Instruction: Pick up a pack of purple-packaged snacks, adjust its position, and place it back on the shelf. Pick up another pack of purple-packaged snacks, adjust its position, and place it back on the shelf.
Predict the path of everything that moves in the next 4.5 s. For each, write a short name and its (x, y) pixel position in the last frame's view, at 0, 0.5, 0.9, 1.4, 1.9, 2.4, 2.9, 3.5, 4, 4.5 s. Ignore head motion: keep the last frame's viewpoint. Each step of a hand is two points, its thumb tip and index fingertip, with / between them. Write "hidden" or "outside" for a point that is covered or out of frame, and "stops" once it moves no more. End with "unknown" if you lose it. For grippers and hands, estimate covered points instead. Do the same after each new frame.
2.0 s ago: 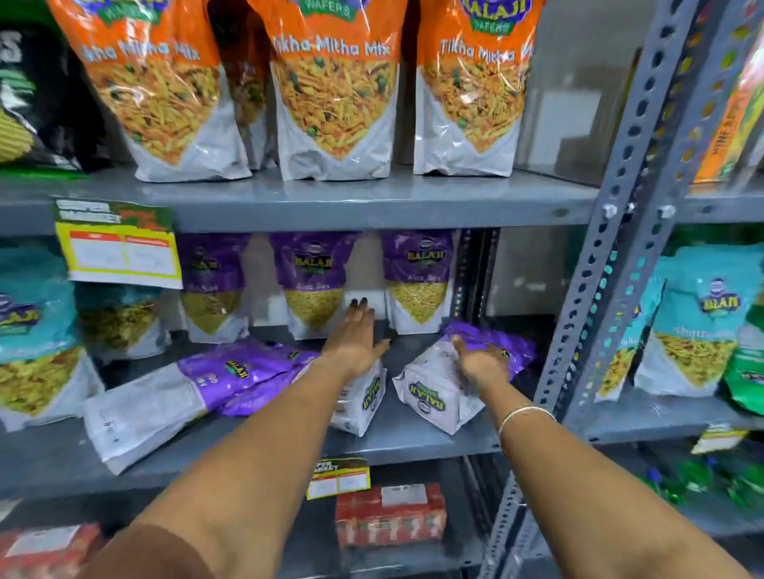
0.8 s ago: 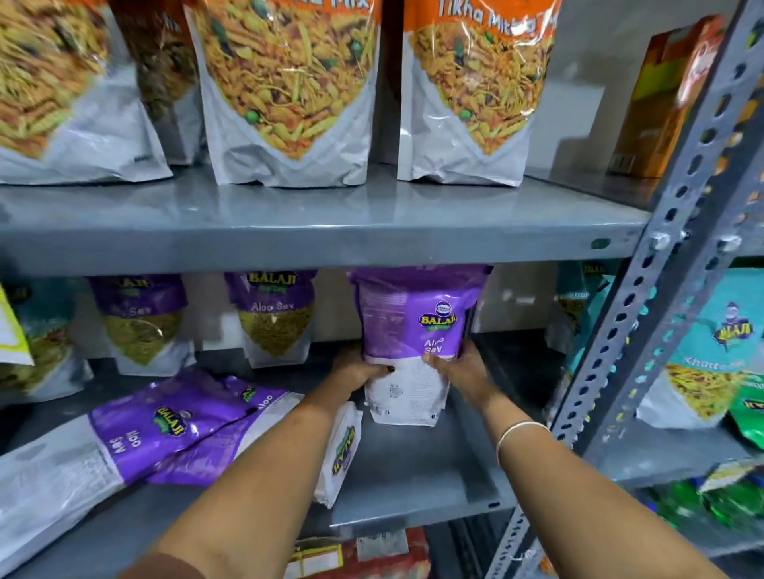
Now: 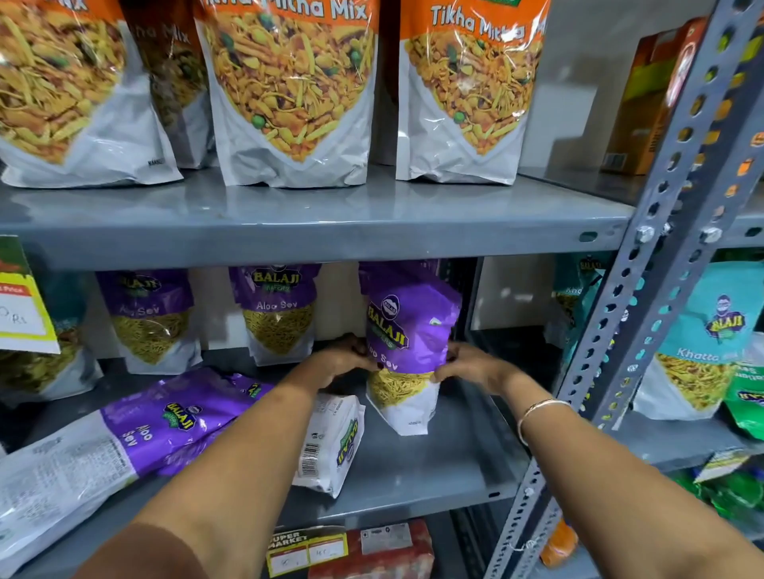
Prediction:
purple Balaji Aloo Sev pack: (407, 349) (408, 340) (412, 349) (432, 371) (445, 361) stops
purple Balaji Aloo Sev pack: (313, 437) (313, 437) (313, 437) (313, 437) (313, 437) (282, 429) (299, 429) (275, 349) (260, 355) (273, 370)
left hand: (381, 372)/(374, 362) (393, 370)/(377, 347) (399, 376)/(385, 357) (436, 421)/(401, 381) (237, 424)/(225, 432) (207, 442)/(207, 438) (250, 414)/(240, 432) (247, 352)/(229, 333) (220, 421)/(236, 390) (234, 384)/(223, 357)
right hand: (430, 387)/(420, 361) (418, 362)/(420, 341) (415, 365)/(426, 343) (444, 398)/(447, 376) (326, 413)/(357, 433) (282, 403)/(316, 380) (288, 410)/(315, 411) (273, 383)/(300, 345) (272, 392)/(285, 364) (297, 385)/(301, 365)

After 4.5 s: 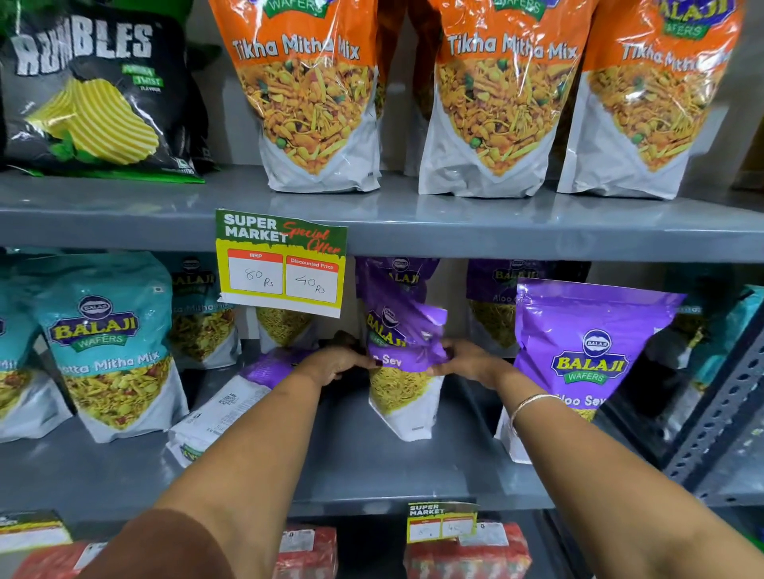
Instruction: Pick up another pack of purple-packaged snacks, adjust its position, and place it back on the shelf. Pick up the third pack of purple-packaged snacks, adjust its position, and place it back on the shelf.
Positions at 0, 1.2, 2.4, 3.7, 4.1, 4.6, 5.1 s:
purple Balaji Aloo Sev pack: (402, 358) (410, 381) (417, 386) stops
purple Balaji Aloo Sev pack: (233, 404) (233, 404) (265, 414) (271, 350) (283, 347) (274, 347) (274, 353)
left hand: (379, 366)/(361, 343) (391, 417)/(387, 378) (231, 390)/(221, 384) (236, 395)/(248, 370) (237, 371)/(230, 349) (256, 379)/(263, 353) (252, 376)/(252, 357)
right hand: (431, 373)/(429, 356) (423, 379)/(429, 368) (280, 409)/(301, 423) (250, 403)/(256, 382) (280, 386)/(303, 353) (294, 364)/(308, 347) (276, 365)/(301, 337)

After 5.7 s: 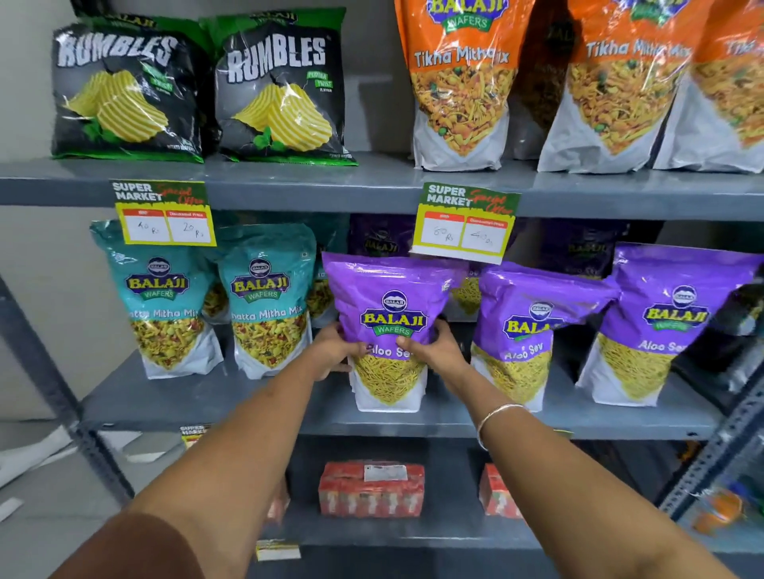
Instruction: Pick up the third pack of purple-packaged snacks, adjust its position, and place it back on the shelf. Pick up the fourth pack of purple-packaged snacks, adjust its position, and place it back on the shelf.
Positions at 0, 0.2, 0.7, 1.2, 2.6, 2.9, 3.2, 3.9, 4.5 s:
purple Balaji Aloo Sev pack: (526, 334) (526, 334) (526, 334) (526, 334) (510, 336) stops
purple Balaji Aloo Sev pack: (390, 332) (391, 330) (374, 331) stops
left hand: (370, 349)/(356, 327) (376, 356)/(353, 339) (361, 356)/(341, 340) (393, 399)/(387, 420) (500, 370)/(461, 346) (511, 398)/(489, 409) (583, 380)/(564, 389) (662, 342)/(616, 340) (654, 339)/(621, 342)
right hand: (397, 343)/(419, 321) (410, 349)/(433, 333) (388, 354)/(402, 349) (455, 389)/(466, 403) (525, 357)/(526, 350) (569, 370)/(577, 362) (647, 386)/(645, 382) (696, 346)/(687, 336) (678, 348)/(666, 340)

